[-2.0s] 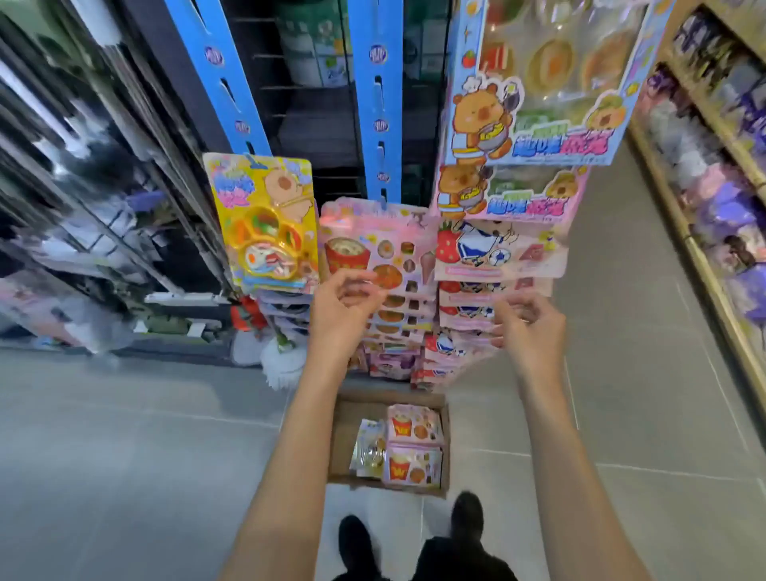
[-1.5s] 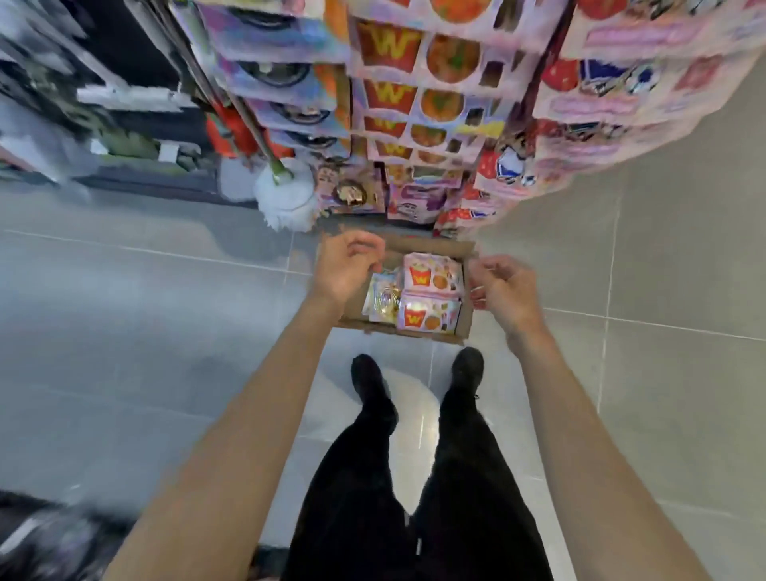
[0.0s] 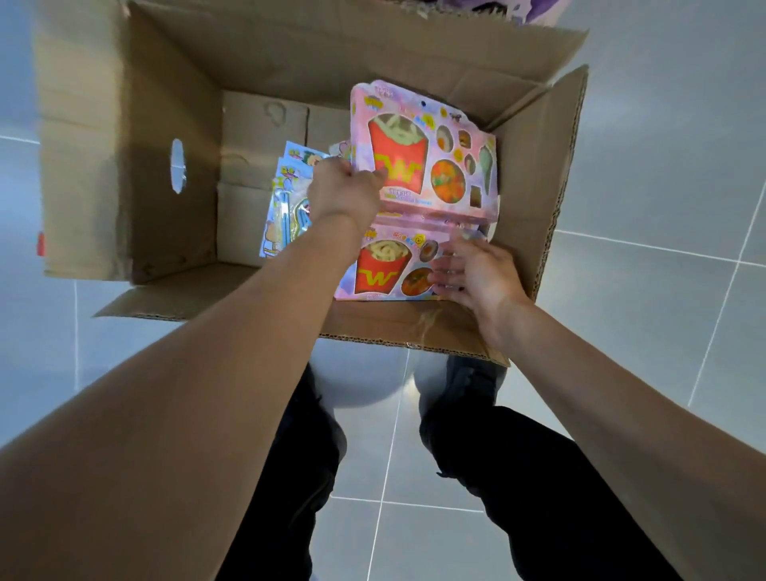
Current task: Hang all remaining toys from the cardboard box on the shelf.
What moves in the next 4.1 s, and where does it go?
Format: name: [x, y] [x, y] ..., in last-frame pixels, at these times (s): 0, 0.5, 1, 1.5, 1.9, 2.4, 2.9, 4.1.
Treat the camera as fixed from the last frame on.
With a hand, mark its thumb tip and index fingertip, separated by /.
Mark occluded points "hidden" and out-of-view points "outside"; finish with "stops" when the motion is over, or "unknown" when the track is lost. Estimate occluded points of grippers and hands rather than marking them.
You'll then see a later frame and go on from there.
pink fries toy box: [425, 156] [405, 150] hidden hidden hidden hidden hidden hidden
left hand: [383, 166]/[365, 184] [300, 189]/[294, 188] unknown
right hand: [451, 234]/[439, 246] [488, 210]/[498, 200] unknown

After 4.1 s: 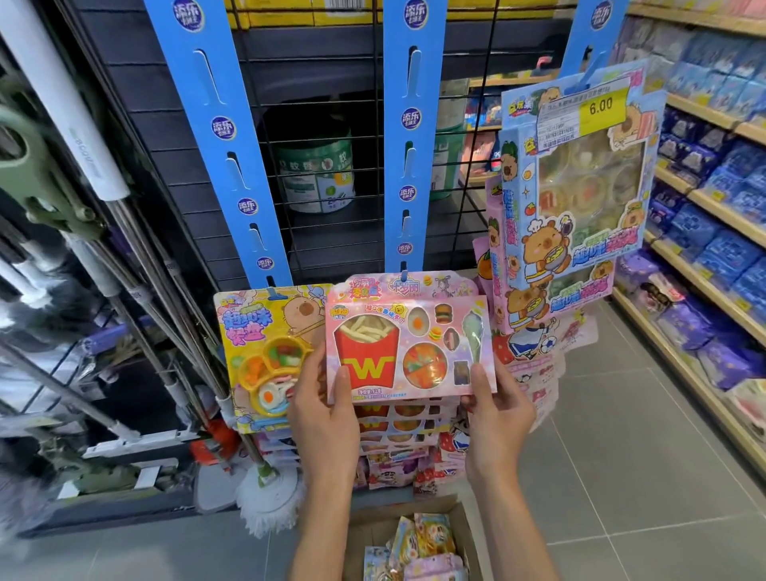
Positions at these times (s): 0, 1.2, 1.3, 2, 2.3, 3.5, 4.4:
pink fries toy box: [409, 339] [413, 377] stops
blue and pink fries toy box: [434, 568] [434, 568] [434, 568] [434, 568] outside [407, 580] [369, 481]
left hand: [342, 365]/[330, 338] [404, 534]/[413, 543] [407, 546]/[415, 552] outside outside [390, 566]/[391, 569] [317, 485]/[281, 456]
right hand: [476, 366]/[478, 351] [484, 547]/[478, 545] [485, 558]/[478, 555] outside outside [457, 561]/[462, 558] [441, 452]/[459, 458]

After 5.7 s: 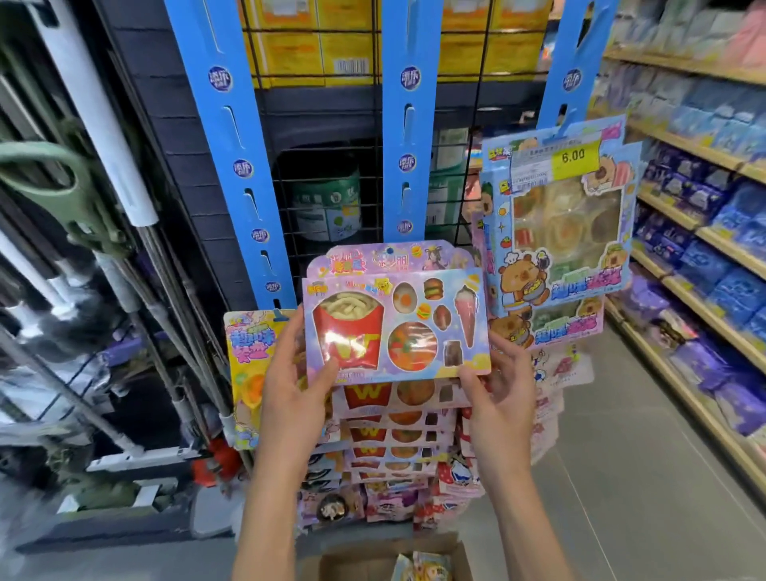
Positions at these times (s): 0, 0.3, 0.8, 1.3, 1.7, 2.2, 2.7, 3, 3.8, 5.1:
blue and pink fries toy box: [396, 317] [407, 321] [409, 313] [412, 319] [404, 324] [407, 358] stops
left hand: [337, 348]/[307, 300] [348, 361]/[318, 315] [347, 355]/[320, 310] [349, 355]/[319, 308] [345, 363]/[320, 322] [335, 441]/[343, 446] outside outside outside outside
right hand: [461, 363]/[487, 335] [474, 363]/[494, 337] [475, 359]/[495, 335] [478, 363]/[493, 338] [465, 376]/[483, 353] [475, 454]/[462, 449] outside outside outside outside

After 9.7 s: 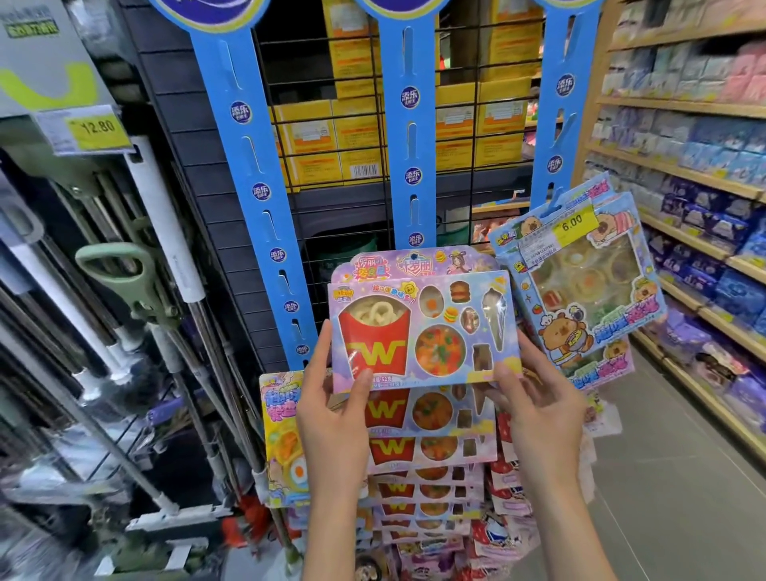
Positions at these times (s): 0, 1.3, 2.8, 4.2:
blue and pink fries toy box: [424, 321] [422, 343] stops
left hand: [368, 368]/[332, 322] [384, 484]/[386, 474] outside outside
right hand: [498, 367]/[515, 332] [493, 480]/[490, 475] outside outside

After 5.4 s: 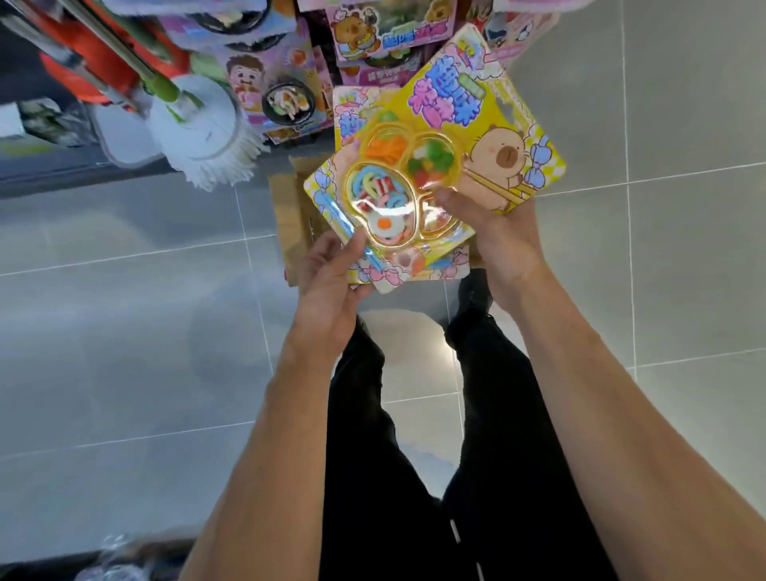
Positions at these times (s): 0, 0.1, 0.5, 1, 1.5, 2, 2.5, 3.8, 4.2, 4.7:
yellow paw toy blister pack: [437, 162] [444, 156] [608, 34] hidden hidden hidden hidden hidden hidden hidden
yellow paw toy blister pack: [377, 192] [369, 187] [331, 155] [122, 86] hidden hidden hidden hidden hidden hidden
left hand: [368, 236]/[370, 228] [370, 232]/[375, 218] [330, 222]/[327, 203] [119, 256]/[122, 168] unknown
right hand: [436, 193]/[458, 162] [445, 185]/[462, 153] [618, 103]/[602, 69] unknown

